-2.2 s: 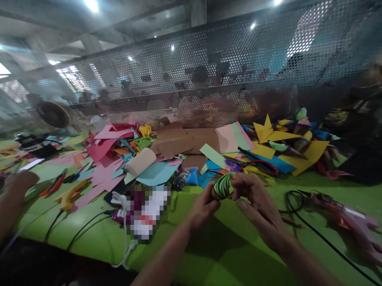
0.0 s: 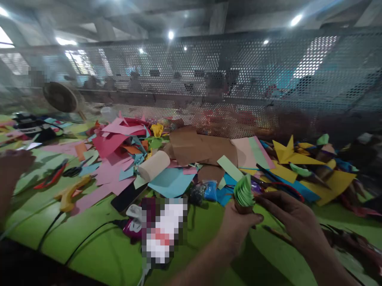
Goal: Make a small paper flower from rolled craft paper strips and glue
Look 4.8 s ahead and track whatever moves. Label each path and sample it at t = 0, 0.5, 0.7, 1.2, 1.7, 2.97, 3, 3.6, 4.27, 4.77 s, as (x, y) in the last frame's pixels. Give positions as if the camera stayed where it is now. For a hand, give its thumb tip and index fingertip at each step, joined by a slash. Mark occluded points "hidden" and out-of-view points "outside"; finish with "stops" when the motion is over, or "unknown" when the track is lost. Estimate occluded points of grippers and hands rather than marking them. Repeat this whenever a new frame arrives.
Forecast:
green paper swirl on a brown cone: (243, 195) (247, 205) (245, 205) (243, 199) (247, 204) stops
orange pencil: (279, 236) (279, 236) (279, 236) (287, 238) (315, 259) (340, 236) (339, 235) (351, 259) (297, 229) (302, 234)
left hand: (270, 216)/(253, 217) (271, 229)/(267, 225) (273, 230)/(269, 214) (267, 219)/(251, 210) (273, 223)/(254, 203) (275, 224)/(259, 211) (275, 224)/(258, 211) (275, 222)/(256, 207) (273, 222)/(256, 207) (277, 223)/(258, 208)
right hand: (260, 200)/(259, 198) (261, 201)/(263, 205) (265, 199)/(265, 209) (303, 246)/(294, 244) (309, 239)/(290, 217) (319, 230)/(299, 225) (321, 230)/(301, 227) (349, 252)/(322, 227) (302, 238)/(288, 226) (299, 234)/(284, 224)

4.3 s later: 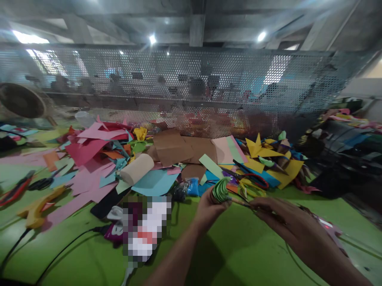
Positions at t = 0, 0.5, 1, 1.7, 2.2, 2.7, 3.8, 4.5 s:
green paper swirl on a brown cone: (220, 192) (220, 193) (220, 194) (222, 196) (217, 189) hidden (229, 196) (229, 190)
orange pencil: (257, 207) (259, 210) (257, 209) (252, 206) (262, 214) hidden (241, 231) (241, 231)
left hand: (239, 205)/(228, 195) (240, 204)/(229, 195) (240, 205)/(228, 196) (240, 207)/(232, 194) (235, 200)/(224, 187) unknown
right hand: (258, 213)/(250, 206) (256, 210)/(248, 206) (257, 212)/(249, 204) (260, 211)/(250, 202) (260, 216)/(255, 210) (248, 232)/(241, 231) (255, 215)/(249, 206) (239, 206)/(233, 203)

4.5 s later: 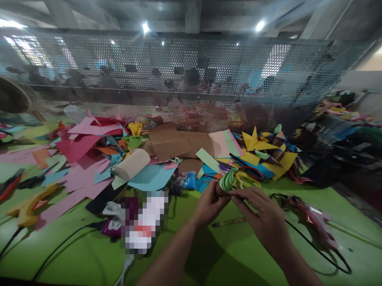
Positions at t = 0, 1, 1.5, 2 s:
left hand: (231, 196)/(226, 190) (228, 196)/(225, 183) (228, 196)/(222, 177) (229, 198)/(226, 180)
right hand: (235, 198)/(229, 195) (261, 202)/(258, 198) (248, 221)/(237, 217) (247, 205)/(244, 203)

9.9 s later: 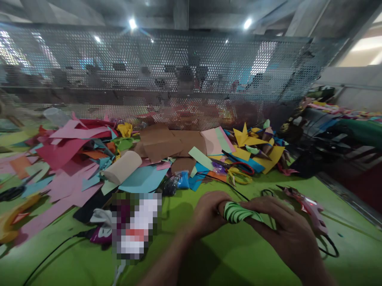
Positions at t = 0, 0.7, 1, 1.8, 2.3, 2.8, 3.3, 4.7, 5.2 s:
green paper swirl on a brown cone: (236, 212) (237, 214) (234, 206) (238, 206) (238, 206) (239, 209) (221, 185) (202, 168) (208, 171)
right hand: (246, 214)/(242, 208) (245, 212)/(242, 209) (241, 212)/(240, 190) (234, 202)/(229, 196) (235, 204)/(228, 199) (232, 204)/(230, 203) (255, 193)/(250, 183) (217, 187)/(215, 182) (223, 184)/(219, 182)

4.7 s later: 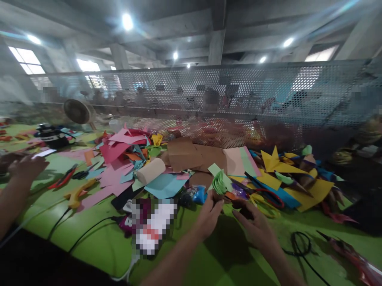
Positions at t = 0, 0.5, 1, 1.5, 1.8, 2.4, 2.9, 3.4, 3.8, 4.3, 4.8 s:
green paper swirl on a brown cone: (220, 186) (225, 190) (222, 217) (219, 221) (219, 221) (219, 221) hidden hidden hidden hidden hidden
small plastic bag of blue beads: (199, 195) (199, 195) (199, 195) (199, 195) (199, 195) (208, 192) (235, 217) (238, 223) (233, 221) (235, 223) (239, 229)
left hand: (223, 200)/(223, 196) (225, 205)/(224, 201) (221, 227)/(218, 222) (206, 228)/(205, 231) (207, 206)/(207, 208) (211, 198)/(207, 191) (230, 225)/(230, 216) (241, 228)/(233, 217) (233, 220)/(228, 217) (236, 222)/(228, 221) (240, 227)/(233, 224)
right hand: (234, 210)/(232, 204) (240, 208)/(237, 205) (257, 204)/(252, 203) (261, 207)/(256, 206) (258, 207)/(254, 207) (252, 210)/(247, 206) (240, 224)/(236, 213) (244, 225)/(243, 227) (241, 227)/(239, 220) (242, 227)/(241, 220) (246, 225)/(246, 228)

